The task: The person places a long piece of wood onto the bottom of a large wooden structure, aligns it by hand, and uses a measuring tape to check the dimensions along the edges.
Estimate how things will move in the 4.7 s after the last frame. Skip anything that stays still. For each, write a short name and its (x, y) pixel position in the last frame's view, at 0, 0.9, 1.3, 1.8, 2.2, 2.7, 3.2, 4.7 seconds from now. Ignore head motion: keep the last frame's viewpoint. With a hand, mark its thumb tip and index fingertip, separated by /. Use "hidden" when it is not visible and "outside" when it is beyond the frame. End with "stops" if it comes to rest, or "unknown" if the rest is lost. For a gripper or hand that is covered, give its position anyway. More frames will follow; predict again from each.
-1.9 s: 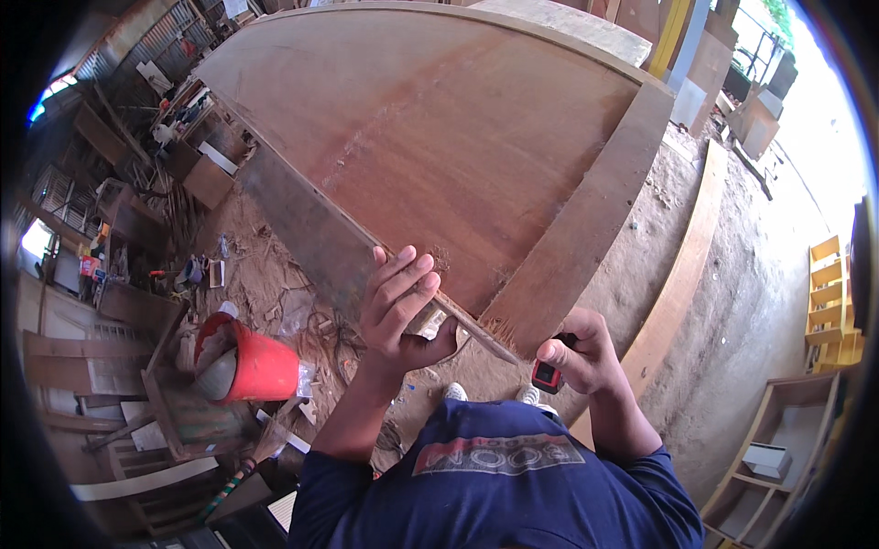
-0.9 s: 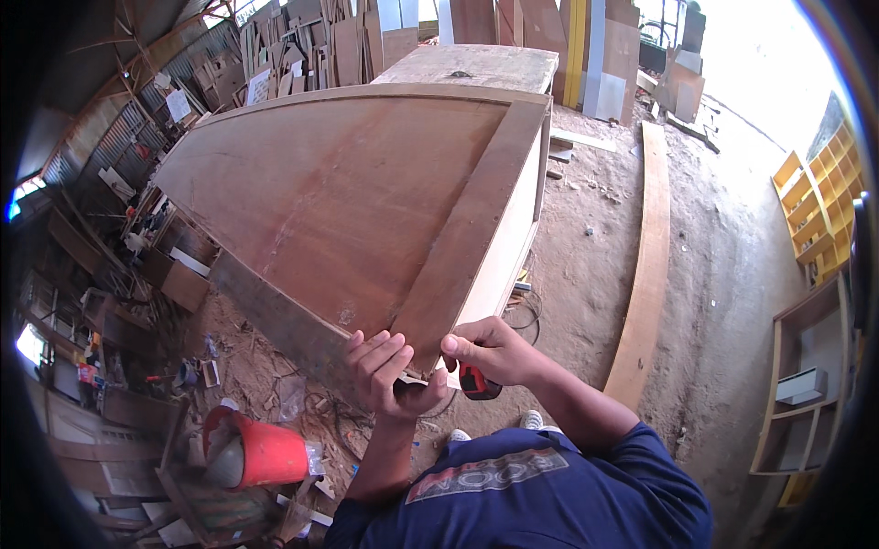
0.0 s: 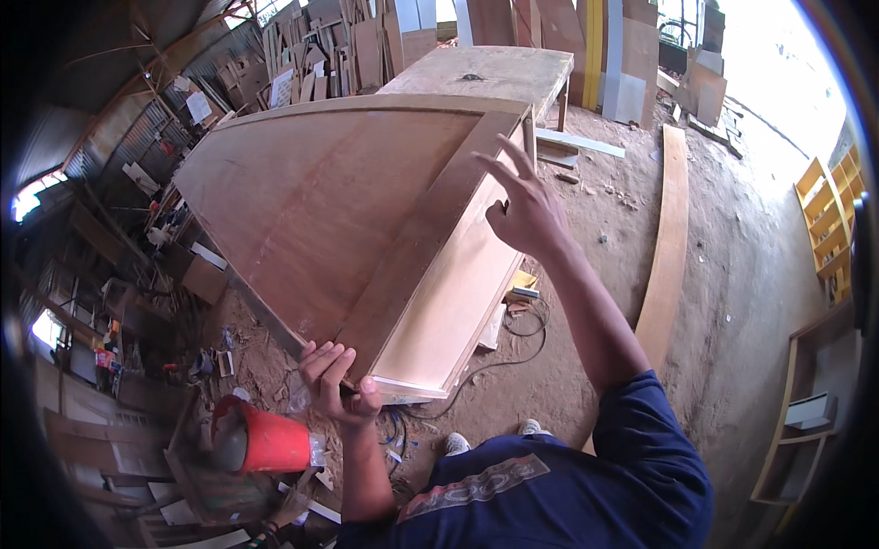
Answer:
red and black tape measure: hidden hidden hidden (492, 343) (318, 349) (284, 315) hidden (253, 288)
large framed plywood panel: (330, 192) (299, 191) (266, 221) (225, 224) (213, 221) (215, 214) (227, 200) (231, 193)
left hand: (366, 378)/(348, 353) (377, 376)/(356, 351) (342, 373)/(313, 336) (320, 336)/(307, 306) (284, 343)/(271, 308) (240, 273)/(236, 260) (245, 275)/(242, 261) (211, 250)/(208, 237)
right hand: (500, 210)/(479, 166) (501, 211)/(481, 167) (506, 209)/(490, 163) (476, 282)/(474, 242) (298, 316)/(311, 309) (277, 295)/(285, 299) (254, 272)/(260, 274) (253, 276)/(262, 272)

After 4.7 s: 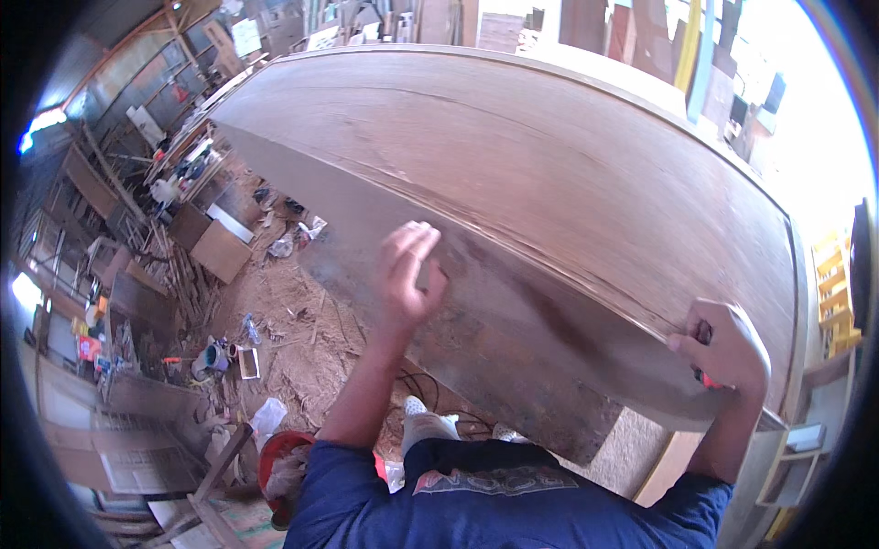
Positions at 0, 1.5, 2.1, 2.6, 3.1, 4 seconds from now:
red and black tape measure: (707, 368) (477, 210) (429, 182) (453, 194) (414, 240) (285, 192)
large framed plywood panel: (515, 158) (436, 124) (405, 110) (430, 109) (453, 138) (289, 92)
left hand: (433, 258)/(438, 230) (386, 208)/(387, 188) (349, 227)/(351, 194) (274, 176)/(274, 164) (218, 117)/(219, 115) (247, 88)/(241, 90)
right hand: (672, 346)/(694, 341) (422, 200)/(484, 198) (400, 179)/(428, 165) (432, 194)/(460, 169) (422, 213)/(441, 201) (301, 151)/(328, 149)

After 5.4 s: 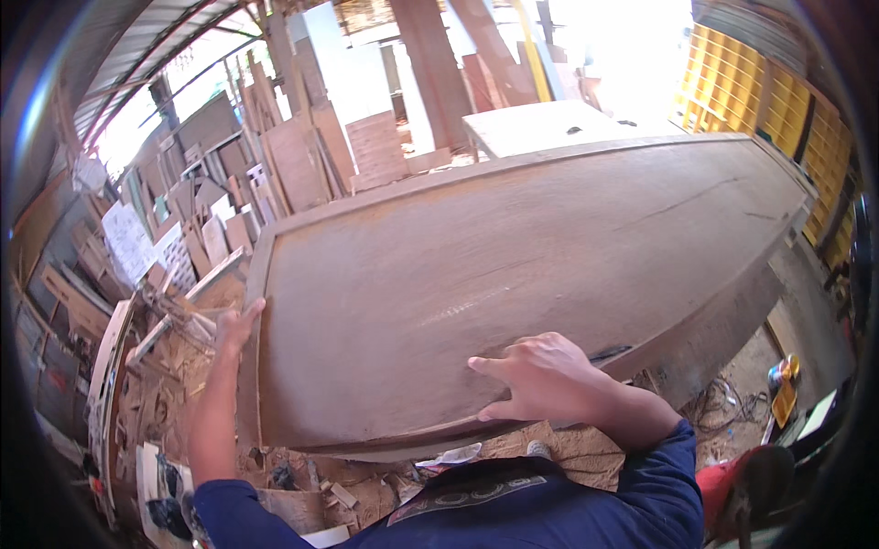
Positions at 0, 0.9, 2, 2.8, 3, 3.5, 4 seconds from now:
red and black tape measure: hidden hidden (558, 301) (530, 282) stops
large framed plywood panel: (563, 254) (612, 260) (578, 253) (543, 241) (517, 255) (512, 281) (495, 265)
left hand: (265, 301)/(246, 326) (274, 302)/(263, 313) (278, 317)/(244, 299) (489, 431)/(477, 398) (490, 427)/(475, 405) (491, 422)/(480, 404) (492, 418)/(478, 400)
right hand: (488, 414)/(485, 360) (497, 413)/(492, 366) (504, 299)/(518, 292) (447, 185)/(459, 177) (438, 189)/(456, 180) (449, 183)/(462, 164) (448, 181)/(458, 160)

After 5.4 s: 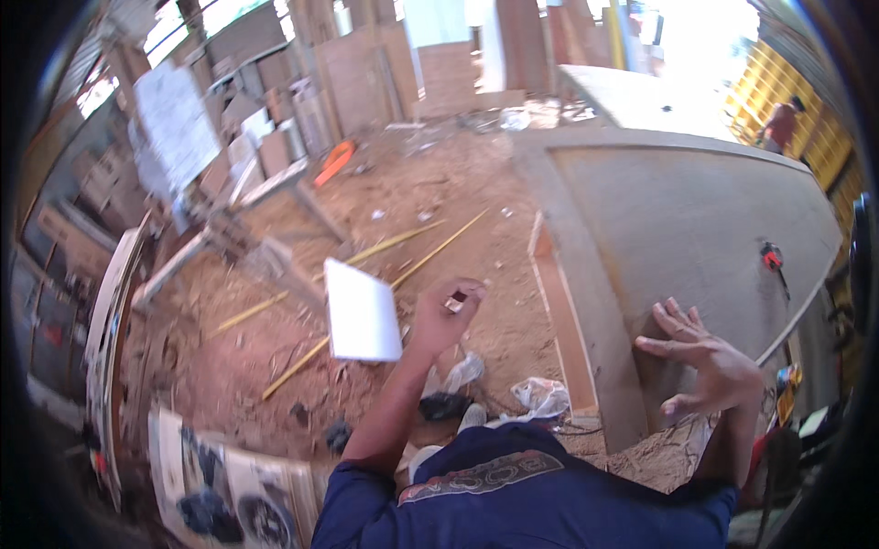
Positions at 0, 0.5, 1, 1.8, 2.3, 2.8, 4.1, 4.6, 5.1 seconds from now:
large framed plywood panel: (749, 226) (749, 226) (749, 226) (735, 241) (735, 265) (729, 257) (742, 263) (759, 273) (759, 273)
left hand: (478, 293)/(478, 294) (499, 143)/(508, 146) (549, 164)/(582, 139) (556, 165)/(580, 149) (553, 171)/(575, 155) (554, 159)/(573, 152) (579, 167)/(623, 158) (591, 169)/(649, 148) (612, 170)/(657, 156)
right hand: (659, 425)/(648, 334) (623, 417)/(645, 352) (510, 197)/(583, 184) (507, 175)/(531, 141) (499, 179)/(528, 152) (490, 183)/(525, 152) (492, 179)/(521, 154) (563, 136)/(605, 144) (623, 120)/(641, 136)

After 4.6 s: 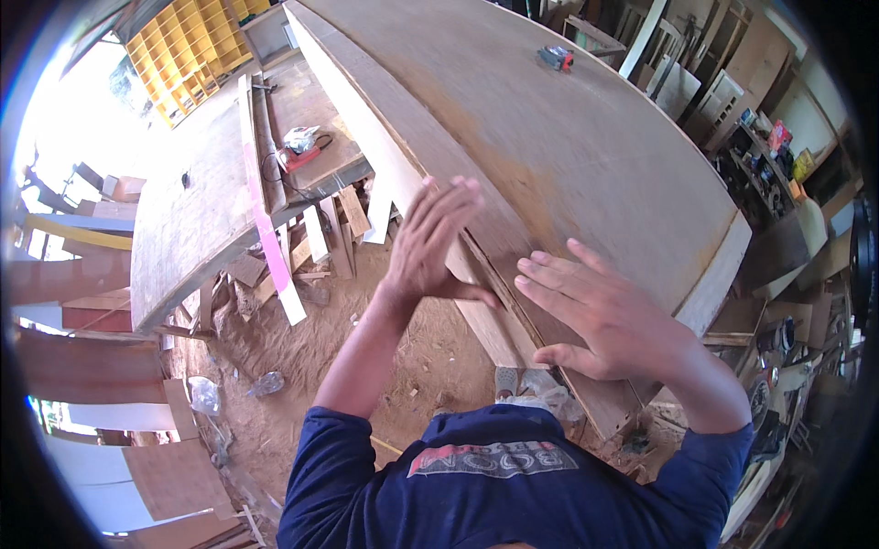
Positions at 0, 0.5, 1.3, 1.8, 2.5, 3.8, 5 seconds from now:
large framed plywood panel: (481, 82) (481, 82) (481, 82) (473, 54) (452, 30) (427, 17) (495, 104)
left hand: (499, 303)/(481, 195) (471, 268)/(454, 184) (495, 268)/(474, 187) (348, 122)/(345, 103) (368, 105)/(362, 83) (350, 91)/(358, 69) (332, 64)/(340, 61)
right hand: (538, 360)/(526, 280) (468, 237)/(459, 205) (354, 44)/(358, 41) (358, 93)/(362, 90) (312, 43)/(322, 42) (300, 28)/(310, 29) (468, 183)/(534, 165)

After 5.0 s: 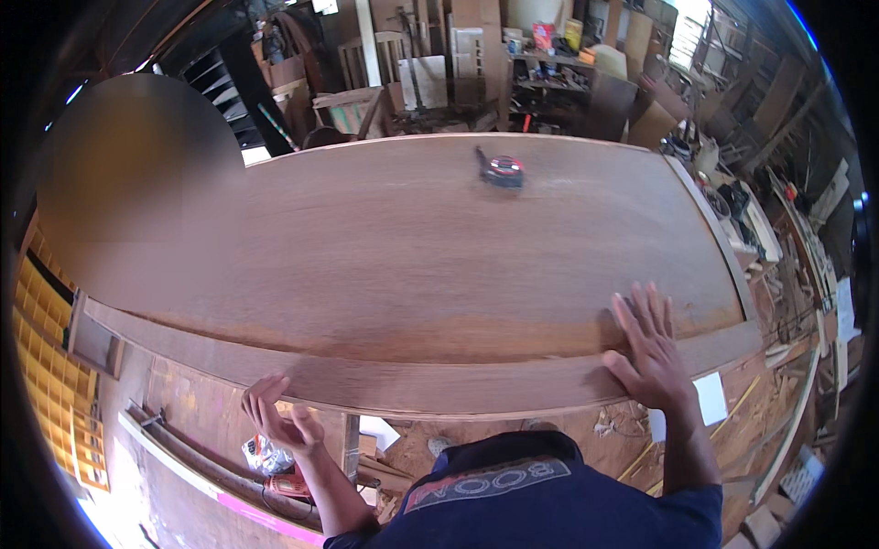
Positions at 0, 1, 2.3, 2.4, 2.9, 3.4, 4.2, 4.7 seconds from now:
large framed plywood panel: (378, 254) (378, 254) (683, 295) (699, 289) (706, 293) (692, 292) (694, 281) (698, 273)
left hand: (300, 403)/(284, 382) (612, 393)/(615, 349) (657, 370)/(659, 346) (678, 376)/(665, 349) (699, 349)/(706, 331) (705, 342)/(705, 332) (705, 347)/(700, 335) (702, 349)/(699, 338)
right hand: (608, 356)/(626, 294) (645, 389)/(648, 342) (729, 348)/(734, 330) (728, 350)/(733, 333) (733, 325)/(740, 319) (732, 302)/(725, 302) (736, 312)/(730, 306) (738, 302)/(736, 299)

